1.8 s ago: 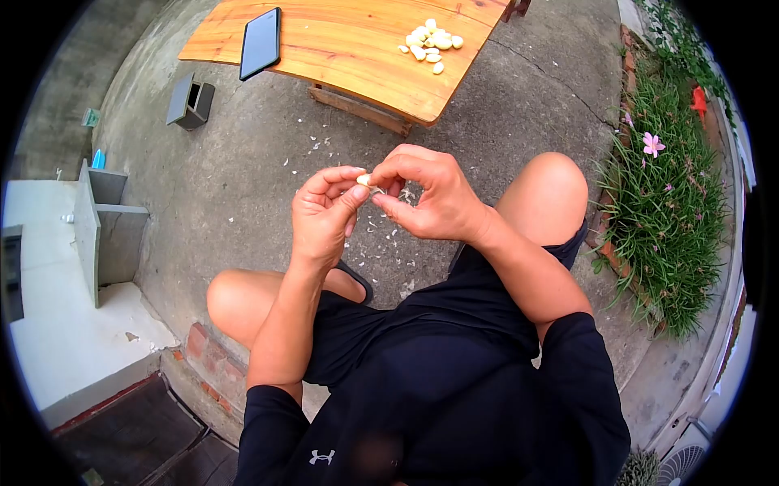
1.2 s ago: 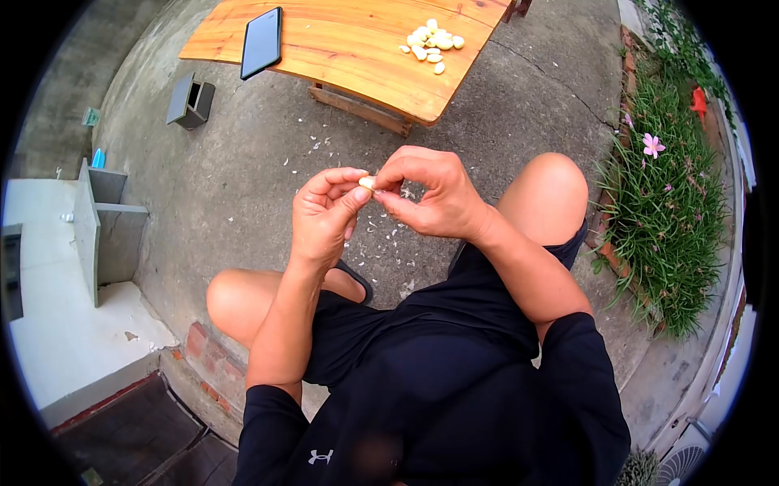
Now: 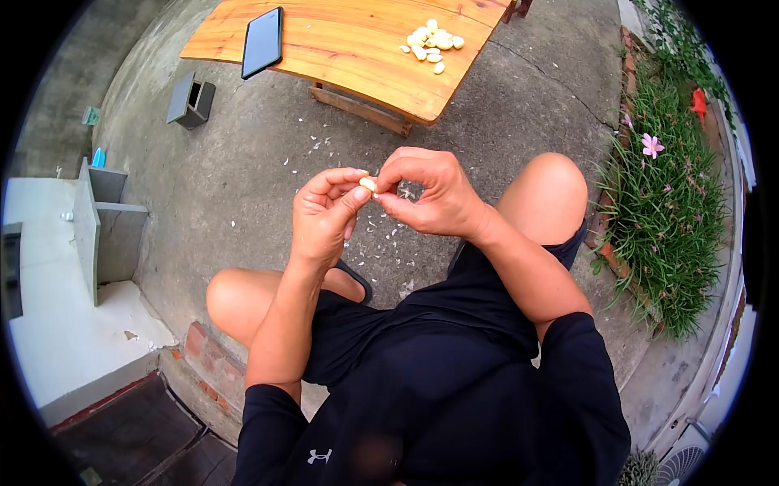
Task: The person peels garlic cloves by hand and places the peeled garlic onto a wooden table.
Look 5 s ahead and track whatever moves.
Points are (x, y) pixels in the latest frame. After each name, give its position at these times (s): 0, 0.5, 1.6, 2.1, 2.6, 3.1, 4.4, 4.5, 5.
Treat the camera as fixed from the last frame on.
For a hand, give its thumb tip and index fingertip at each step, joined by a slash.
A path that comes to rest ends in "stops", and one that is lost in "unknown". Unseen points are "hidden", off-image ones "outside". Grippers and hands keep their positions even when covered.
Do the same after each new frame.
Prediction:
right hand: (386, 196)/(387, 191) (383, 194)/(383, 184) (381, 186)/(384, 174) (389, 185)/(385, 174) (395, 169)/(394, 165) (377, 177)/(377, 176) (388, 185)/(385, 177) (387, 185)/(386, 179) (389, 186)/(394, 181)

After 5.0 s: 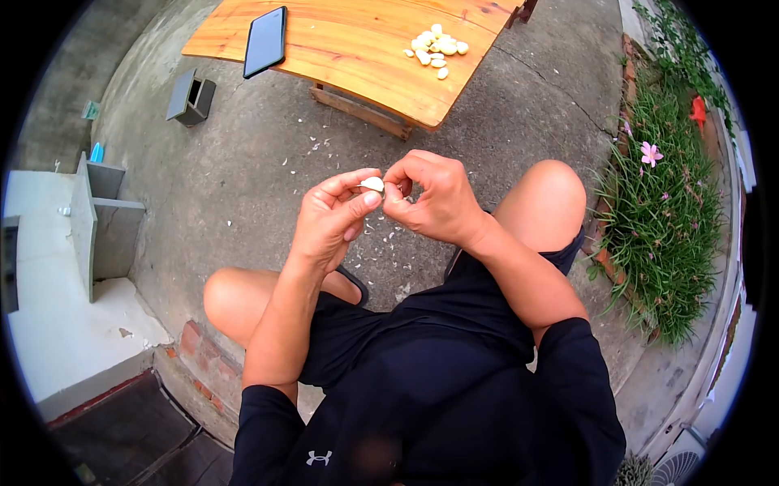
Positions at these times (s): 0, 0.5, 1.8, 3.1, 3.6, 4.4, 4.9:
left hand: (369, 190)/(377, 175) (369, 189)/(373, 174) (361, 192)/(370, 180) (365, 188)/(366, 185) (368, 193)/(377, 184) (351, 184)/(358, 169) (355, 187)/(362, 169)

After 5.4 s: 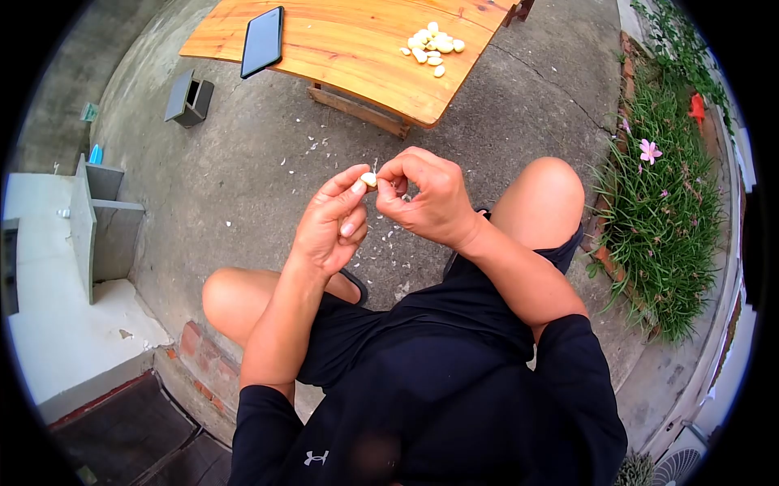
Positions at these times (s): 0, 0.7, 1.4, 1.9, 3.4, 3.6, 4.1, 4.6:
left hand: (357, 184)/(363, 169) (364, 191)/(365, 167) (342, 179)/(354, 168) (346, 177)/(360, 172) (368, 193)/(373, 177) (369, 193)/(372, 174) (373, 193)/(369, 172) (358, 184)/(360, 167)
right hand: (382, 186)/(390, 180) (386, 186)/(393, 179) (402, 179)/(406, 176) (383, 179)/(381, 169) (380, 192)/(384, 188) (380, 188)/(384, 186) (380, 184)/(386, 184) (389, 174)/(394, 176)

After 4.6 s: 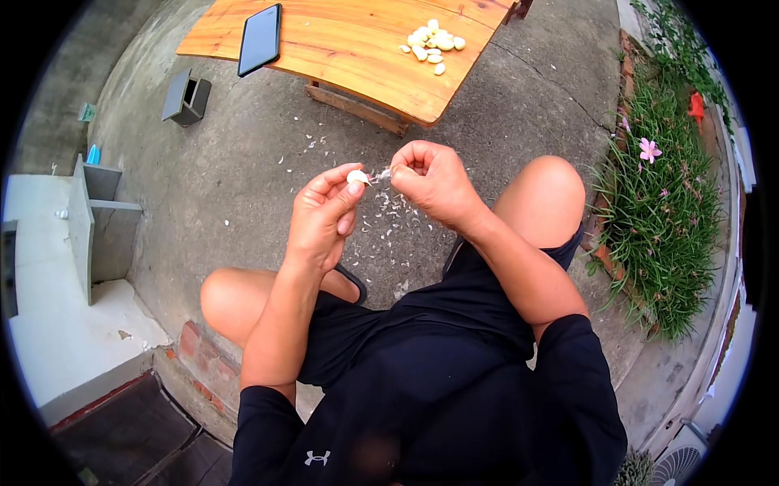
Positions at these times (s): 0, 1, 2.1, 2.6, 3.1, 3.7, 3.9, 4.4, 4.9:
left hand: (358, 183)/(359, 166) (357, 183)/(366, 175) (361, 182)/(370, 180) (366, 182)/(372, 176) (363, 182)/(371, 170) (362, 182)/(371, 160) (346, 175)/(358, 154) (345, 174)/(359, 167) (356, 177)/(370, 176)
right hand: (389, 173)/(394, 176) (378, 183)/(373, 178) (376, 174)/(376, 181) (381, 170)/(386, 175) (379, 170)/(383, 178) (384, 159)/(387, 165) (384, 163)/(385, 155) (382, 174)/(395, 172) (372, 178)/(368, 169)

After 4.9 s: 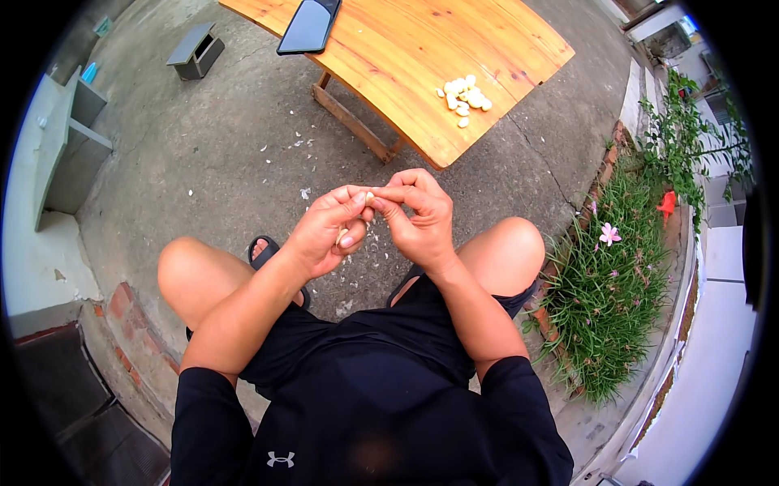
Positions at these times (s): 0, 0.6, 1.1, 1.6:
left hand: (361, 193)/(372, 196) (356, 192)/(365, 198) (364, 207)/(368, 213) (362, 202)/(364, 210)
right hand: (377, 199)/(378, 190) (390, 192)/(391, 205) (382, 199)/(379, 201) (378, 203)/(375, 196)

